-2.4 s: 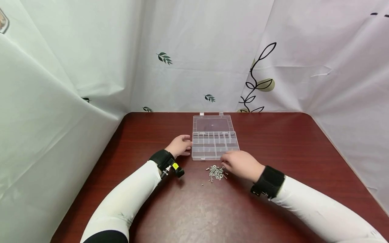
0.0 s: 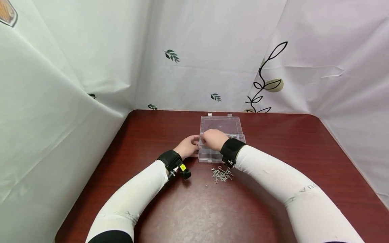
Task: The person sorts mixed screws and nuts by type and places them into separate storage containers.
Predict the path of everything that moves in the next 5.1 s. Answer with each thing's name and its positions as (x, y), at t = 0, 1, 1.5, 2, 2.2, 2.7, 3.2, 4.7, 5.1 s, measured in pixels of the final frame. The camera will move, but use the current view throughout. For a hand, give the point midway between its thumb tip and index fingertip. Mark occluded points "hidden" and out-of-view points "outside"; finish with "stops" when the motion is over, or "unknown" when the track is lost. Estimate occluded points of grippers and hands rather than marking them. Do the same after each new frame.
long silver screw: hidden hidden hidden hidden hidden (223, 167) (211, 143) (206, 147) (206, 147)
right hand: (206, 144) (216, 157) (227, 171) (229, 173) (229, 174) (228, 171) (213, 146) (212, 157) (221, 173)

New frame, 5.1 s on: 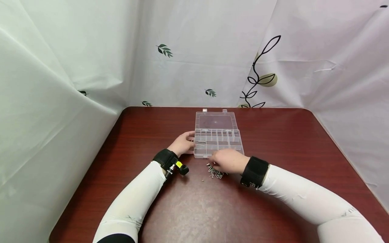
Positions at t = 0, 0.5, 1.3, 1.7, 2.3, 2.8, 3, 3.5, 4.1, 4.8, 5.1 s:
long silver screw: hidden (212, 165) (210, 148) (204, 139) (201, 141) stops
long silver screw: hidden hidden (209, 167) (209, 167) (209, 167) (209, 167) (209, 167) (209, 167) (209, 167) (209, 166) (209, 153)
right hand: (216, 168) (216, 170) (212, 151) (206, 139) (205, 142) (205, 142) (206, 142) (210, 163) (214, 167) (215, 167) (213, 155)

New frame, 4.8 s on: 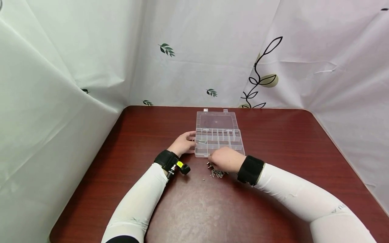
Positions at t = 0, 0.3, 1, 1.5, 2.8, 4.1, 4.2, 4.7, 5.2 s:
long silver screw: (210, 165) (210, 152) (202, 138) (203, 139) hidden hidden hidden hidden hidden
long silver screw: hidden hidden hidden hidden hidden (214, 152) (211, 146) (204, 138) (203, 139)
right hand: (216, 166) (214, 154) (206, 139) (206, 141) (215, 177) (215, 154) (213, 148) (206, 140) (206, 141)

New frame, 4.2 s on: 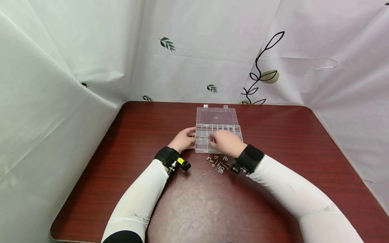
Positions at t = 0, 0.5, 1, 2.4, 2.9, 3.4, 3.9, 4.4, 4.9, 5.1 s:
long silver screw: (211, 142) (204, 134) (203, 135) hidden hidden hidden hidden hidden hidden hidden
silver screw: hidden hidden hidden hidden (226, 165) (212, 144) (200, 142) (200, 144) (201, 147) (202, 148)
right hand: (213, 144) (206, 136) (206, 137) (230, 169) (232, 170) (211, 147) (203, 144) (202, 145) (205, 148) (211, 157)

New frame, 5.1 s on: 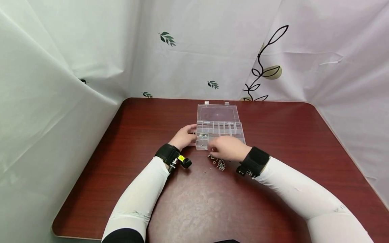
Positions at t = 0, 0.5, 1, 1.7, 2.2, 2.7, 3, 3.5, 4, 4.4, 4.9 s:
silver screw: hidden (216, 157) (214, 157) (205, 140) (200, 141) (200, 141) hidden hidden hidden hidden hidden
silver screw: hidden hidden hidden hidden hidden hidden hidden hidden (222, 160) (222, 159) (217, 147)
right hand: (212, 155) (219, 159) (220, 159) (206, 142) (201, 144) (202, 143) (205, 142) (224, 159) (226, 163) (227, 163) (220, 149)

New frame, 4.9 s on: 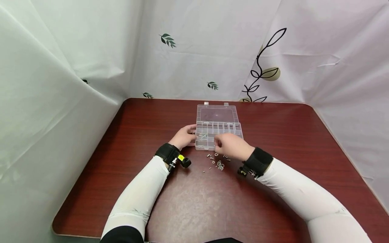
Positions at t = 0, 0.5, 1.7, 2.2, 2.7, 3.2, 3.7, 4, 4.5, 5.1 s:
silver screw: (216, 146) (201, 141) hidden hidden hidden hidden hidden hidden hidden hidden
short silver screw: (229, 160) (229, 160) (229, 160) (229, 160) (229, 159) (229, 159) (228, 157) (225, 144) (217, 131) (215, 133)
right hand: (219, 149) (204, 142) (204, 141) (212, 147) (227, 159) (233, 163) (232, 160) (227, 147) (218, 134) (217, 136)

